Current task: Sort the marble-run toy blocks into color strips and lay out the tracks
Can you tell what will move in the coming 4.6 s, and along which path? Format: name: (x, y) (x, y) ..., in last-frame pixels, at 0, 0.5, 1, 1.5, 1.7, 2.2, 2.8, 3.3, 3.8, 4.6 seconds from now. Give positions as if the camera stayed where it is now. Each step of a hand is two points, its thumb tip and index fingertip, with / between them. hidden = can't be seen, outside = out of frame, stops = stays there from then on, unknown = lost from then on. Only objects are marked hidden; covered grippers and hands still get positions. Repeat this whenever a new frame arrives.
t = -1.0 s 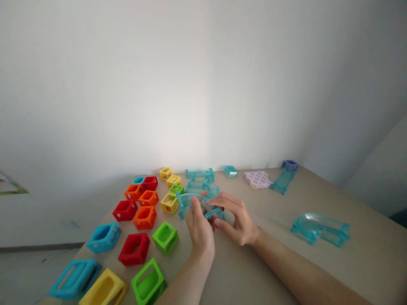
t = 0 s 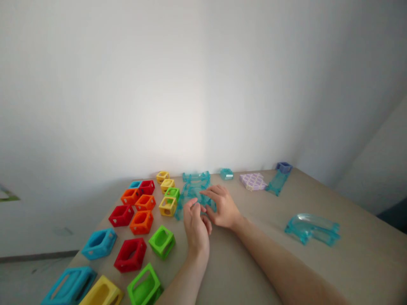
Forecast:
translucent teal sloped track: (277, 182) (269, 176) (262, 171) (218, 190) (233, 180) (203, 191) (200, 193) stops
translucent teal straight track: (277, 182) (269, 176) (260, 170) (213, 215) (218, 219) (227, 227) (203, 214) (205, 193) (214, 169) (198, 182)
left hand: (198, 202)/(198, 199) (224, 213)/(224, 223) (228, 210)/(230, 217) (211, 203)/(217, 212) (223, 208)/(226, 216) (235, 216)/(239, 227) (205, 202)/(215, 211) (206, 202)/(209, 194) (228, 216)/(231, 209) (235, 221)/(240, 227)
right hand: (209, 206)/(200, 195) (266, 184)/(270, 177) (265, 185)/(265, 185) (230, 201)/(224, 195) (242, 189)/(240, 182) (208, 193)/(204, 188) (230, 204)/(222, 193) (220, 204)/(216, 190) (224, 172)/(223, 178) (233, 198)/(228, 188)

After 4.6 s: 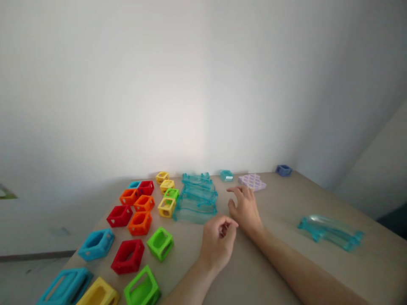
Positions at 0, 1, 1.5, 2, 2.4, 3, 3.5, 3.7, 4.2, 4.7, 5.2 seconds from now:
translucent teal curved track: (331, 228) (251, 200) (257, 191) (246, 198) (226, 175) (198, 176) stops
translucent teal curved track: (329, 231) (251, 202) (256, 193) (223, 218) (228, 223) (226, 217) (224, 220) (208, 180) (200, 175) (196, 178) (196, 180)
left hand: (234, 224)/(238, 229) (243, 233)/(247, 245) (243, 227)/(245, 231) (233, 218)/(236, 232) (238, 221)/(240, 236) (236, 219)/(236, 214) (218, 208)/(230, 218) (209, 205)/(224, 207) (214, 207)/(228, 212) (216, 207)/(230, 213) (220, 209)/(232, 218)
right hand: (232, 200)/(227, 190) (258, 211)/(244, 198) (257, 199)/(255, 190) (247, 205)/(243, 211) (224, 181)/(226, 177) (206, 173)/(205, 165) (211, 208)/(206, 208) (209, 167)/(208, 172) (202, 170)/(200, 166) (205, 174)/(202, 174) (241, 179)/(249, 176)

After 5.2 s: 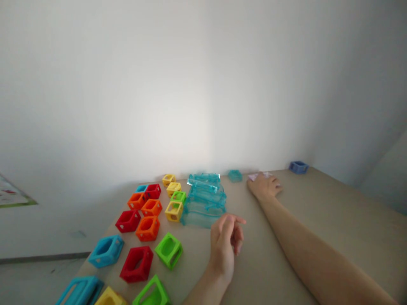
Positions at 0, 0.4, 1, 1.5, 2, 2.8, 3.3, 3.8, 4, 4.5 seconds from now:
purple and white snake puzzle: (259, 177) (261, 186) (266, 256) (269, 268) (264, 269) (264, 277) (273, 271) (272, 276) (252, 271) (248, 263)
left hand: (230, 214)/(244, 224) (241, 220)/(243, 219) (250, 227)/(251, 232) (251, 225)/(252, 242) (253, 229)/(254, 239) (248, 224)/(253, 236) (247, 223)/(251, 231) (250, 226)/(258, 236) (251, 232)/(261, 247) (241, 219)/(264, 244)
right hand: (251, 179)/(260, 175) (252, 188)/(264, 179) (260, 213)/(247, 208) (252, 222)/(260, 233) (247, 223)/(264, 241) (251, 229)/(248, 225) (252, 222)/(240, 223) (254, 224)/(242, 227) (256, 218)/(244, 232) (251, 209)/(244, 229)

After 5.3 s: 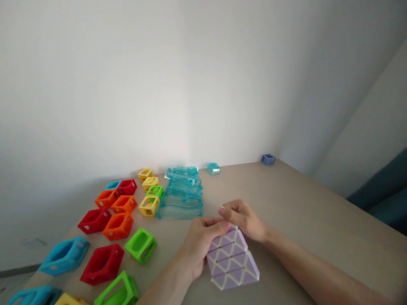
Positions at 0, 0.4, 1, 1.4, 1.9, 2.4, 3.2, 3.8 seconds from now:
purple and white snake puzzle: (231, 258) (228, 261) (227, 265) (226, 235) (219, 222) (227, 223) (226, 219) (228, 222)
right hand: (219, 209)/(236, 222) (233, 211)/(239, 225) (246, 220)/(233, 230) (219, 204)/(230, 214) (222, 204)/(218, 212) (221, 203)/(223, 211) (222, 201)/(221, 207) (221, 205)/(219, 211)

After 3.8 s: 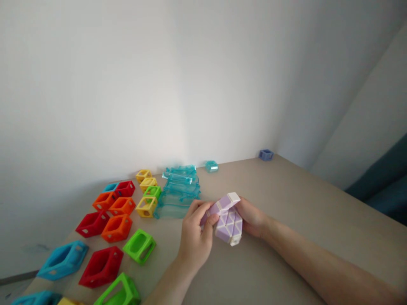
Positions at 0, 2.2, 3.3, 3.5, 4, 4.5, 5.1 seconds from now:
purple and white snake puzzle: (226, 219) (219, 203) (228, 214) (226, 215) (218, 214) (230, 235) (225, 231)
right hand: (219, 202)/(217, 208) (221, 201)/(221, 193) unknown

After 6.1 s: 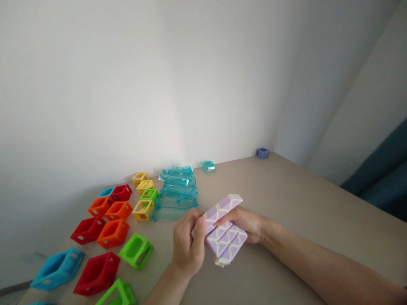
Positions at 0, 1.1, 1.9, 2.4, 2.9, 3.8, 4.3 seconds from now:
purple and white snake puzzle: (225, 231) (223, 229) (221, 224) (237, 245) (229, 223) (224, 199) (214, 220)
left hand: (203, 218)/(208, 230) (195, 203)/(206, 209) (209, 208)/(210, 220) (217, 217)/(219, 227) (216, 219)/(221, 219) (225, 221)/(226, 227) (213, 211)/(214, 213)

